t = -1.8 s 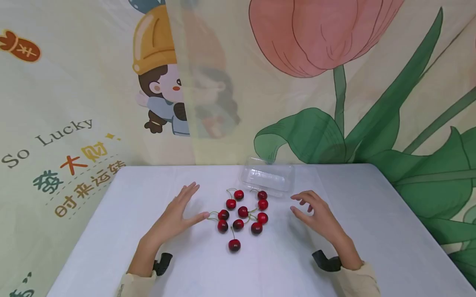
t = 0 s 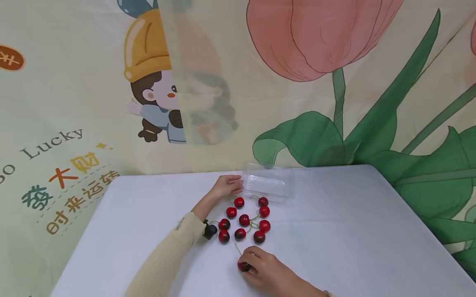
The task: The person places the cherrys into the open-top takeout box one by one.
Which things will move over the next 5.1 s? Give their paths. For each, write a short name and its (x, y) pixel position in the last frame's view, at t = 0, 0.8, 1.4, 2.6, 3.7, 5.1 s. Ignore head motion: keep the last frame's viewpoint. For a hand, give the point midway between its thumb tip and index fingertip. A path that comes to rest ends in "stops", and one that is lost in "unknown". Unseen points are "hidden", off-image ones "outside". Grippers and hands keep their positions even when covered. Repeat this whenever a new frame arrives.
single red cherry: (244, 265) (263, 185) (251, 186) (283, 186) stops
right hand: (238, 273) (262, 189) (251, 187) (251, 197) (235, 244) (243, 220)

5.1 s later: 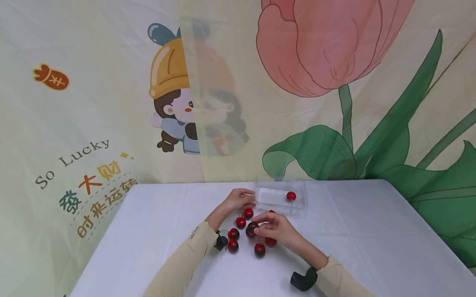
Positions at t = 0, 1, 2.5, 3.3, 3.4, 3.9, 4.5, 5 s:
pair of dark red cherries: (256, 239) (262, 231) (269, 184) (265, 198) (265, 199) (270, 202) stops
right hand: (252, 228) (258, 215) (267, 171) (258, 197) (258, 199) (260, 195) (259, 222) (256, 233)

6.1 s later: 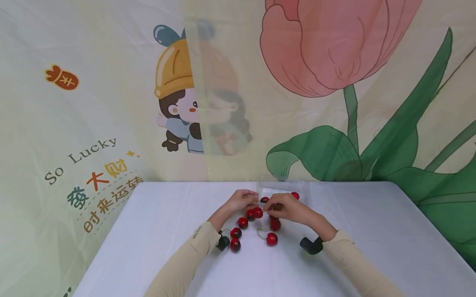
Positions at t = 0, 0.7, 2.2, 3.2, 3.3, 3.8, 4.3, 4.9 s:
single red cherry: (257, 213) (275, 189) (269, 197) stops
pair of bright red cherries: (274, 232) (274, 232) (274, 232) (274, 232) (273, 233) (272, 236) (273, 236) (280, 207)
right hand: (266, 215) (282, 193) (274, 196) (273, 230) (272, 230) (271, 233) (272, 232) (283, 203)

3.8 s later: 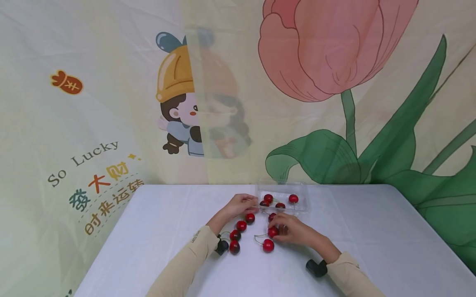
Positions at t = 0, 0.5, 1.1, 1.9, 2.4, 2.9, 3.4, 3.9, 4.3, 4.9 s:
pair of bright red cherries: (271, 238) (272, 239) (279, 209) (278, 197) stops
right hand: (270, 236) (271, 235) (282, 206) (280, 195) (279, 198) (278, 198) (282, 193) (277, 203) (250, 233) (234, 253)

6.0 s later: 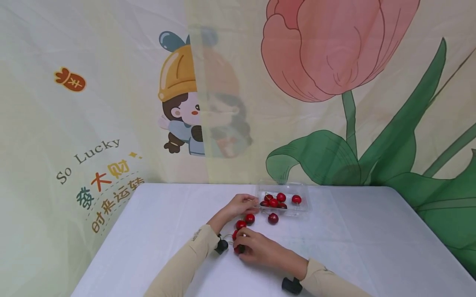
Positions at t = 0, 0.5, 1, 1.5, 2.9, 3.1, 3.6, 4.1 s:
pair of dark red cherries: (239, 243) (251, 239) (272, 214) (274, 194) (264, 192) stops
right hand: (235, 254) (249, 249) (271, 222) (274, 200) (259, 196) (259, 197) (262, 197) (273, 217)

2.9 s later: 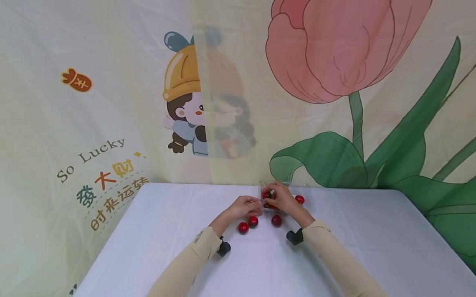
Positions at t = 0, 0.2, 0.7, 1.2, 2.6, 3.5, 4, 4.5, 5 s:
single dark red cherry: (277, 221) (277, 221) (277, 221) (277, 221) (280, 221) (283, 189) (284, 194) stops
right hand: (262, 198) (262, 199) (266, 199) (276, 219) (277, 226) (281, 190) (281, 193) (269, 206) (251, 222)

